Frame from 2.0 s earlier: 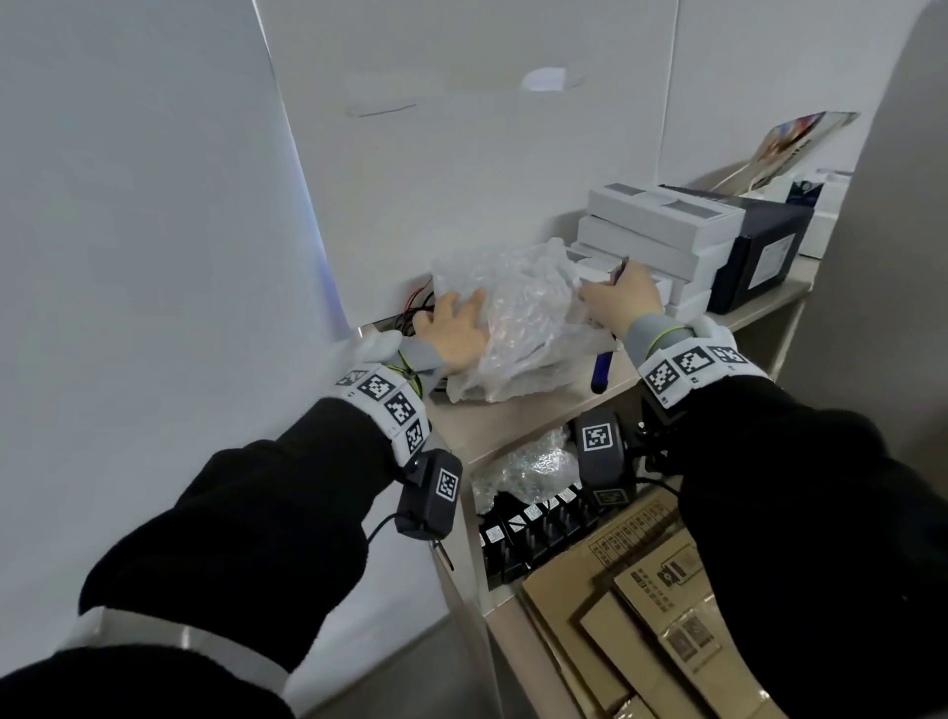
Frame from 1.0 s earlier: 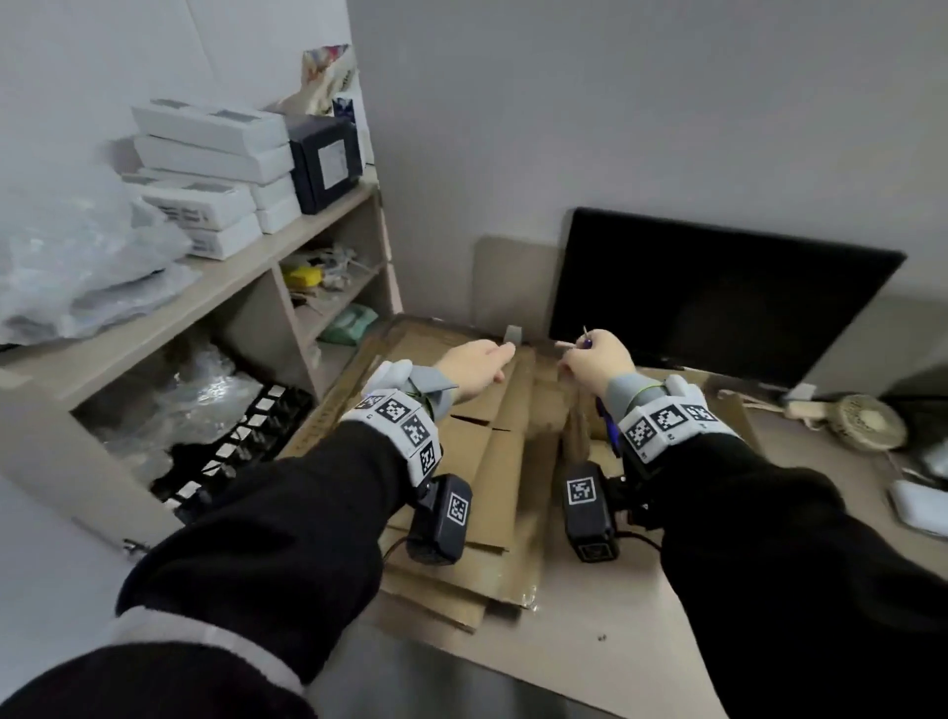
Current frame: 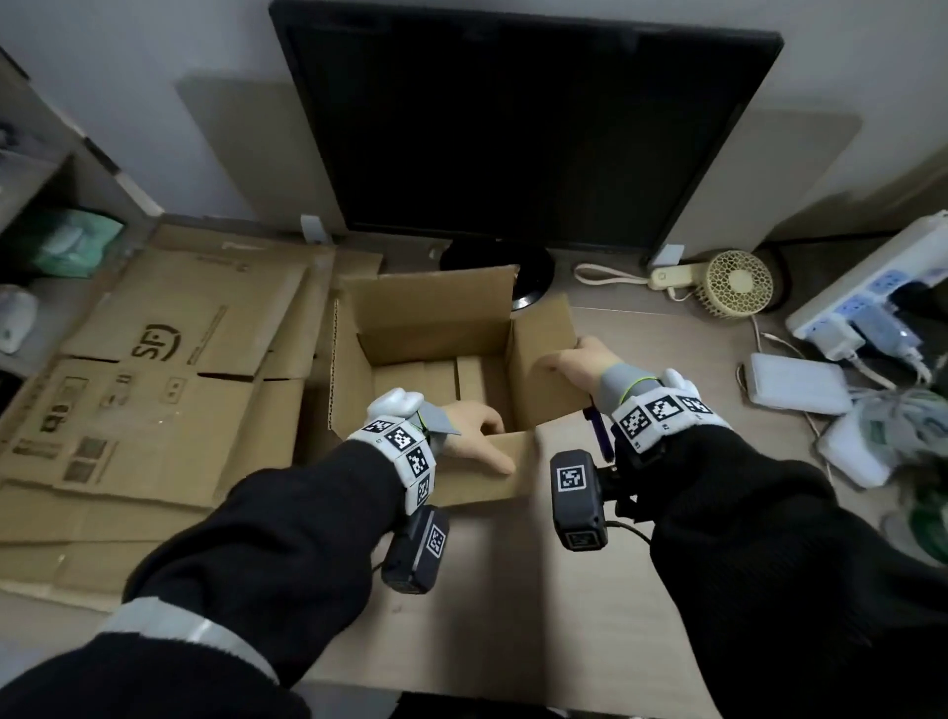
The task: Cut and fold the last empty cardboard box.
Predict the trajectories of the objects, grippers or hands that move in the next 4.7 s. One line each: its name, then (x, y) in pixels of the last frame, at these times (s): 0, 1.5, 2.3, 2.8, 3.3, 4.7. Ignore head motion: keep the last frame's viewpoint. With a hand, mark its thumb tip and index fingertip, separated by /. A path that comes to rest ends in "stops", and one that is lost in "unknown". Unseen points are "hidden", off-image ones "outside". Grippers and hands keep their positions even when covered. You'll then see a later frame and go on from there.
blue pen-shaped cutter: (597, 418) (592, 374) (580, 376) (592, 427) (591, 440) (574, 443)
small brown cardboard box: (444, 383) (431, 324) (454, 349) (464, 354) (453, 397) (448, 400)
left hand: (514, 470)/(500, 449) (418, 227)/(370, 148) (531, 283)/(489, 270) (543, 323)/(509, 288) (532, 368)/(500, 344) (531, 374)/(508, 371)
right hand: (535, 363)/(553, 359) (530, 249)/(549, 295) (520, 303)/(528, 320) (567, 380)/(565, 375) (562, 382)/(565, 392) (554, 411)/(549, 400)

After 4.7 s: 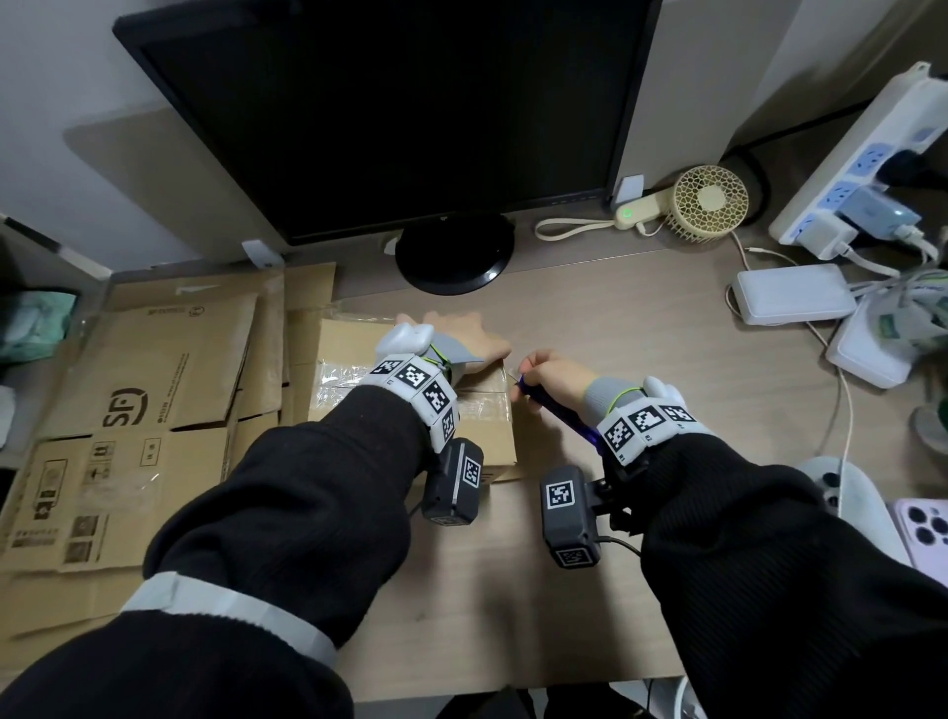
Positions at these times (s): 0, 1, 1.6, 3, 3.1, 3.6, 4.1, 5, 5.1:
blue pen-shaped cutter: (560, 412) (553, 414) (558, 410) (533, 432) (536, 432) (524, 423) (525, 428) (530, 450) (530, 460)
small brown cardboard box: (422, 397) (418, 397) (420, 395) (423, 421) (420, 423) (423, 422) stops
left hand: (499, 351)/(478, 352) (499, 351)/(476, 353) (498, 351)/(477, 352) (489, 382)/(497, 354) (487, 385)/(497, 357) (482, 379)/(498, 354) (479, 376)/(490, 351) (487, 388)/(481, 357) (487, 388)/(481, 355)
right hand: (534, 383)/(524, 373) (527, 372)/(519, 367) (524, 385)/(520, 379) (503, 412)/(500, 411) (501, 407)/(500, 404) (493, 390)/(496, 394) (492, 408)/(491, 409) (489, 437)/(486, 443) (488, 450)/(486, 456)

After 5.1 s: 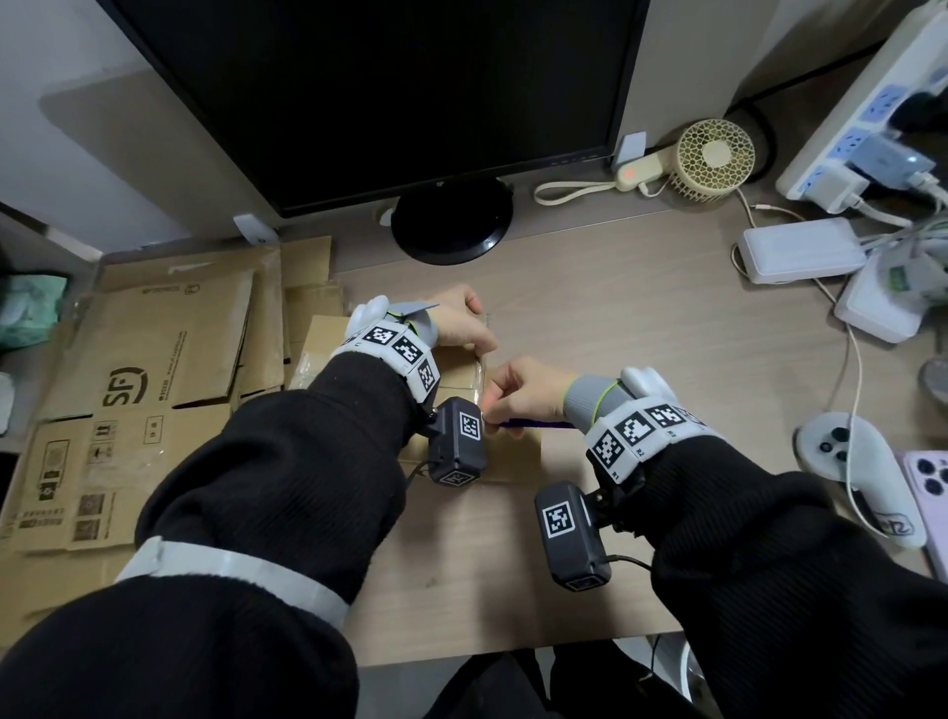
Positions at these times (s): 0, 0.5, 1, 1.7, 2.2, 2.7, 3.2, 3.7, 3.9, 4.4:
blue pen-shaped cutter: (536, 424) (521, 326) (527, 322) (537, 316) (627, 369) (587, 371) (579, 365) (555, 351) (567, 355) (599, 387)
small brown cardboard box: (432, 391) (417, 395) (391, 398) (469, 398) (502, 408) (496, 411) stops
left hand: (491, 353)/(483, 321) (429, 295)/(422, 270) (340, 408)/(301, 352) (441, 337)/(393, 297) (519, 299)/(493, 285) (517, 308)/(503, 305) stops
right hand: (493, 416)/(491, 421) (517, 320)/(517, 328) (428, 308)/(437, 310) (527, 336)/(526, 341) (591, 299)/(590, 305) (530, 330)/(533, 338) (525, 326)/(527, 331) (536, 343)/(531, 344) (540, 348)/(538, 349) (552, 379)/(553, 385)

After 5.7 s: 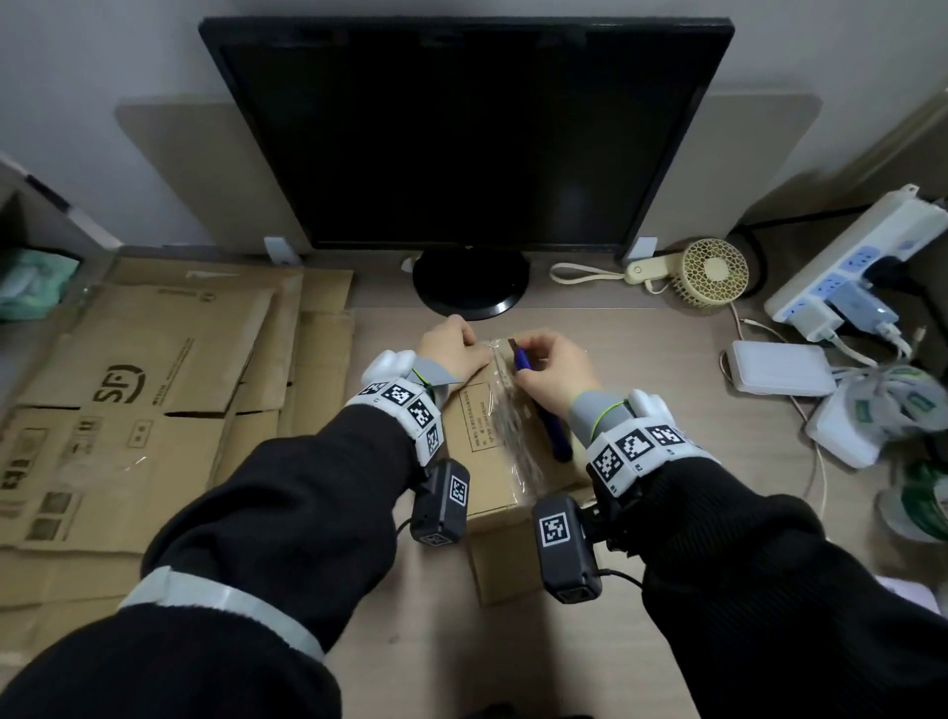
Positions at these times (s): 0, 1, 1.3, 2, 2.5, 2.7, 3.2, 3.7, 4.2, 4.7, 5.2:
blue pen-shaped cutter: (544, 403) (509, 349) (504, 349) (533, 430) (520, 391) (520, 397) (568, 461) (588, 468) (586, 436) (556, 358) (572, 268)
small brown cardboard box: (504, 442) (504, 446) (503, 446) (503, 447) (502, 419) (513, 419) (503, 405) (511, 392) (513, 396) (483, 399) (447, 329)
left hand: (486, 349)/(471, 340) (491, 351)/(491, 351) (490, 348)/(490, 353) (488, 353)/(486, 352) (461, 326)/(467, 333) (508, 363)/(454, 324) (500, 365)/(426, 297) (501, 355)/(425, 298) (496, 347)/(432, 300) (410, 348)/(390, 338) (360, 275)/(359, 264)
right hand: (518, 368)/(515, 345) (507, 349)/(505, 343) (504, 349)/(503, 347) (505, 379)/(510, 386) (522, 393)/(516, 388) (520, 399)/(512, 395) (530, 436)/(530, 431) (554, 444)/(548, 435) (556, 390)/(553, 385) (517, 373)/(564, 350) (542, 291)/(558, 288)

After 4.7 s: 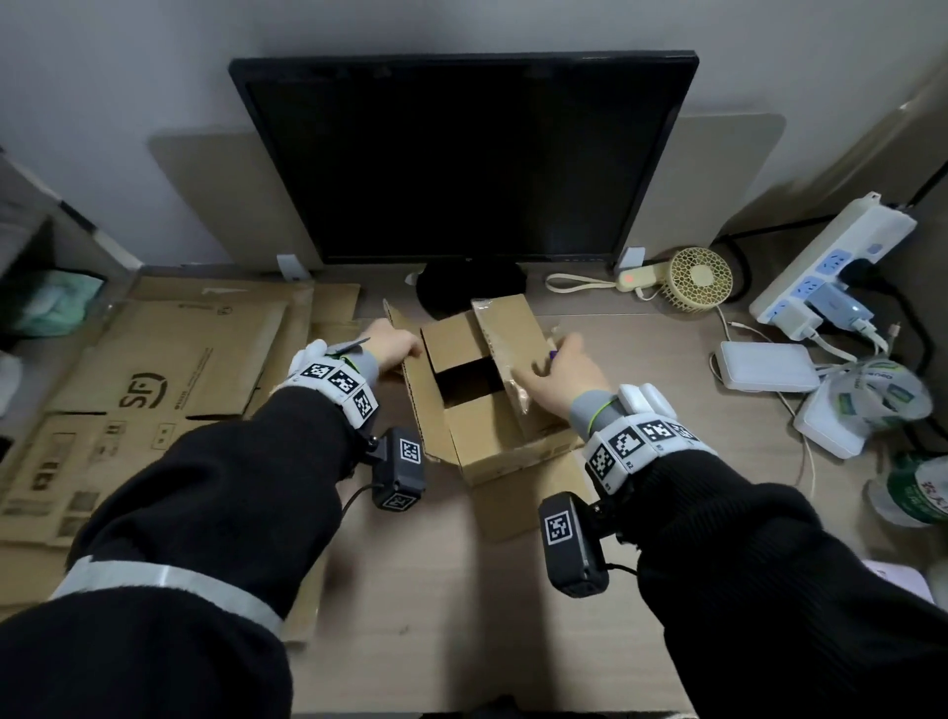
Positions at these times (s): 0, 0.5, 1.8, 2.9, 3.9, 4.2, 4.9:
blue pen-shaped cutter: (552, 357) (564, 271) (562, 220) (529, 300) (221, 330) (264, 374) (266, 372)
small brown cardboard box: (486, 397) (450, 330) (440, 302) (433, 285) (85, 353) (76, 400) (142, 415)
left hand: (416, 351)/(398, 342) (372, 281)/(371, 272) (449, 294)/(404, 252) (386, 243)/(356, 210) outside outside (110, 493)/(11, 420)
right hand: (516, 371)/(561, 350) (537, 292)/(552, 290) (520, 220)/(523, 220) (461, 170)/(454, 175) (115, 210)/(102, 221) (223, 301)/(245, 304) (247, 314)/(287, 299)

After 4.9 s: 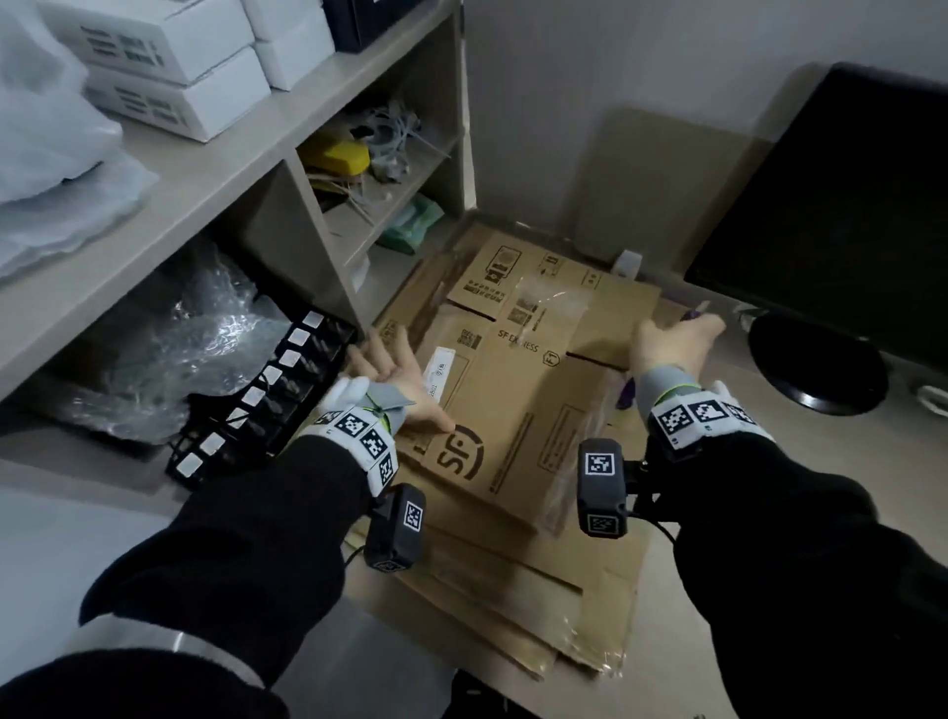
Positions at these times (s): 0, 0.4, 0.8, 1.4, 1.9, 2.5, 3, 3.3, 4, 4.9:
blue pen-shaped cutter: (634, 383) (578, 387) (577, 388) (584, 394) (669, 394) (726, 424) (770, 426) (764, 433) (723, 423) (725, 424)
left hand: (456, 432)/(395, 328) (498, 424)/(504, 347) (508, 403)/(498, 345) (510, 396)/(503, 316) (647, 445)/(627, 387) (698, 489)/(736, 416) (732, 473)/(750, 401) (640, 385)/(606, 306) (618, 433)/(609, 338) (591, 375)/(589, 341)
right hand: (654, 322)/(691, 319) (554, 373)/(565, 348) (560, 377)/(554, 354) (571, 368)/(566, 349) (679, 338)/(674, 335) (757, 367)/(744, 366) (784, 391)/(774, 387) (754, 401)/(748, 402) (724, 389)/(714, 406) (718, 399)/(728, 400)

